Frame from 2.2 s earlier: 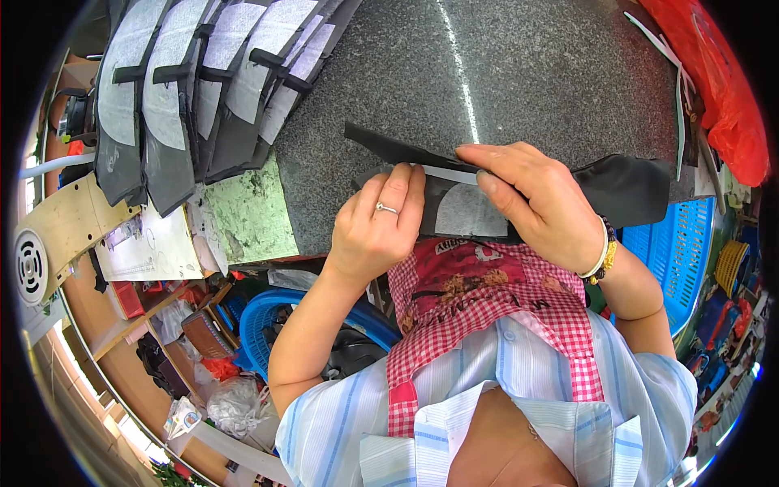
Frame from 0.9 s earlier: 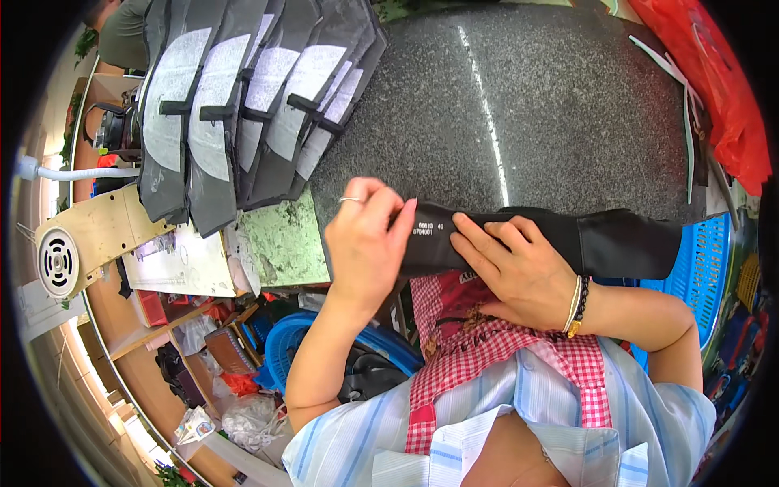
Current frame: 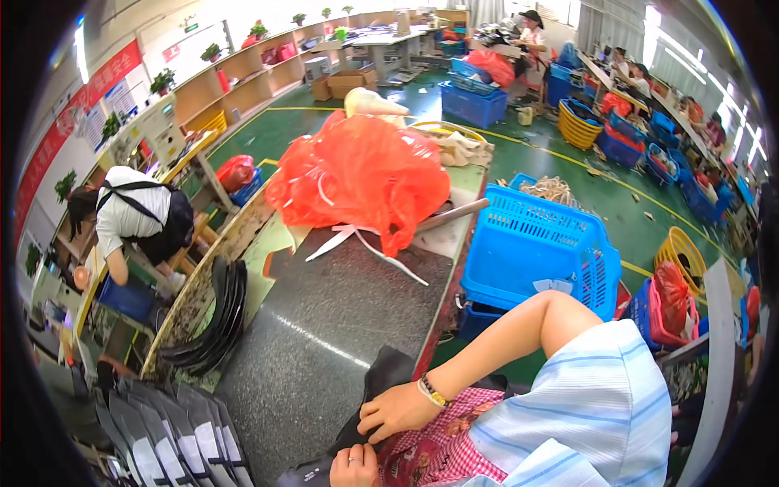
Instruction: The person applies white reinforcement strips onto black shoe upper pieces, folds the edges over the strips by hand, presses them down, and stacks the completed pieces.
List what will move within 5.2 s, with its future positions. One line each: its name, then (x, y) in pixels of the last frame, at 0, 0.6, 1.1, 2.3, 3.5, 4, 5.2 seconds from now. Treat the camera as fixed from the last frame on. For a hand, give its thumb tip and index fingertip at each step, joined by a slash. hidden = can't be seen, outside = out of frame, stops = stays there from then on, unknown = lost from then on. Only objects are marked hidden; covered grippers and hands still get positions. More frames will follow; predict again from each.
black shoe upper piece: (355, 432) (379, 429) (351, 428) (347, 431) (195, 340) (195, 340) hidden
black shoe upper piece: (138, 453) (138, 453) (138, 453) (138, 453) (153, 470) (143, 467) (329, 433)
white reinforcement strip: (392, 261) (392, 261) (392, 261) (392, 261) (371, 240) (383, 281) (374, 418)
left hand: (367, 461)/(365, 446) (377, 463)/(369, 447) (402, 389)/(382, 380) (380, 451)/(363, 433) (171, 484)/(138, 473) outside/(133, 472) (355, 462)/(343, 457)
right hand: (395, 432)/(372, 439) (423, 391)/(398, 401) (399, 372)/(377, 365) (411, 374)/(382, 383) (377, 256)/(382, 247) (376, 290)/(380, 292) (355, 415)/(354, 424)

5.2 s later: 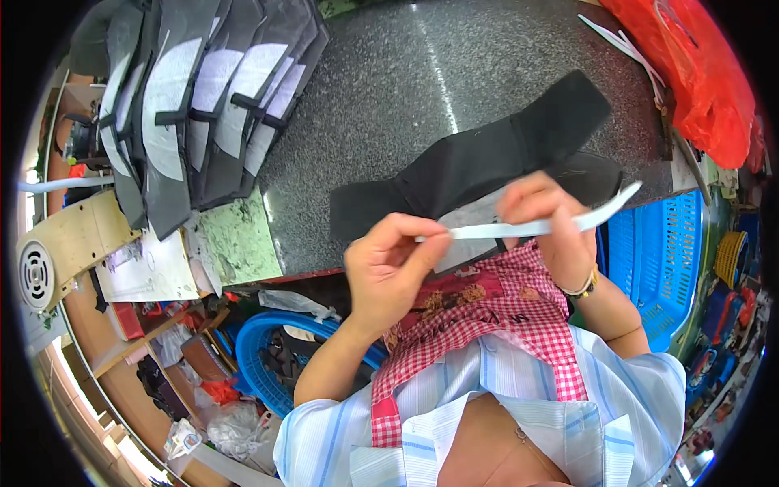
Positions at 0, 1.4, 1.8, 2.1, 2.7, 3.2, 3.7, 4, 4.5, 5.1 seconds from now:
black shoe upper piece: (477, 189) (464, 199) (461, 191) (465, 199) (454, 212) (462, 215) (466, 210) (471, 217) (473, 222) (477, 217)
white reinforcement strip: (536, 228) (473, 201) (471, 191) (410, 190) (408, 208) (389, 202) (399, 207) hidden hidden hidden
left hand: (446, 245)/(439, 224) (481, 234)/(493, 199) (500, 215)/(496, 175) (496, 201)/(509, 157) (503, 214)/(516, 185) (413, 249)/(423, 219) (402, 250)/(393, 212) (389, 226)/(371, 214) (350, 208)/(334, 215) (343, 215)/(346, 201)
right hand: (549, 212)/(518, 212) (539, 174)/(547, 157) (548, 181)/(557, 149) (551, 217)/(549, 181) (585, 188)/(547, 169) (512, 243)/(476, 203) (437, 208)/(418, 176) (453, 254)/(418, 224) (436, 269)/(418, 234) (421, 263)/(373, 224)

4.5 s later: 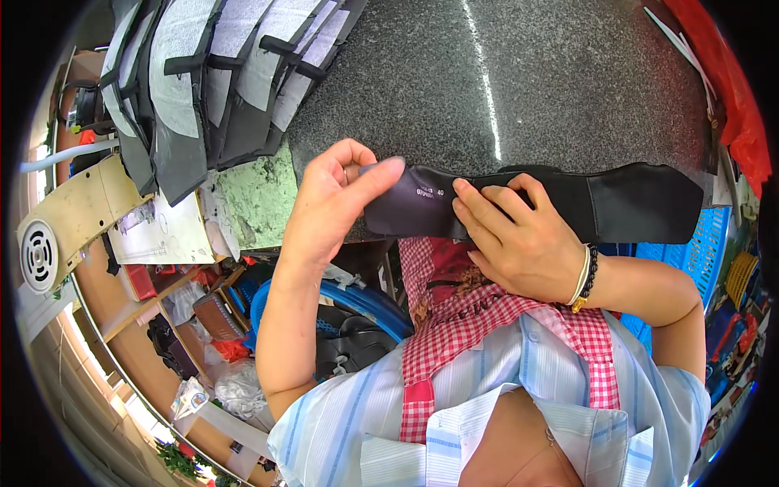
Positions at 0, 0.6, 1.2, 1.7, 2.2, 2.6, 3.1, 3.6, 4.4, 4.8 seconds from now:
black shoe upper piece: (526, 203) (528, 196) (506, 192) outside outside stops
left hand: (394, 174)/(375, 182) (383, 181)/(389, 166) (503, 246)/(516, 211) outside unknown
right hand: (481, 250)/(466, 209) (463, 240)/(417, 194) (577, 240)/(554, 200) (631, 184)/(652, 122) (631, 163)/(645, 123) (623, 151)/(635, 118) (621, 143)/(631, 109) (625, 151)/(638, 111) stops

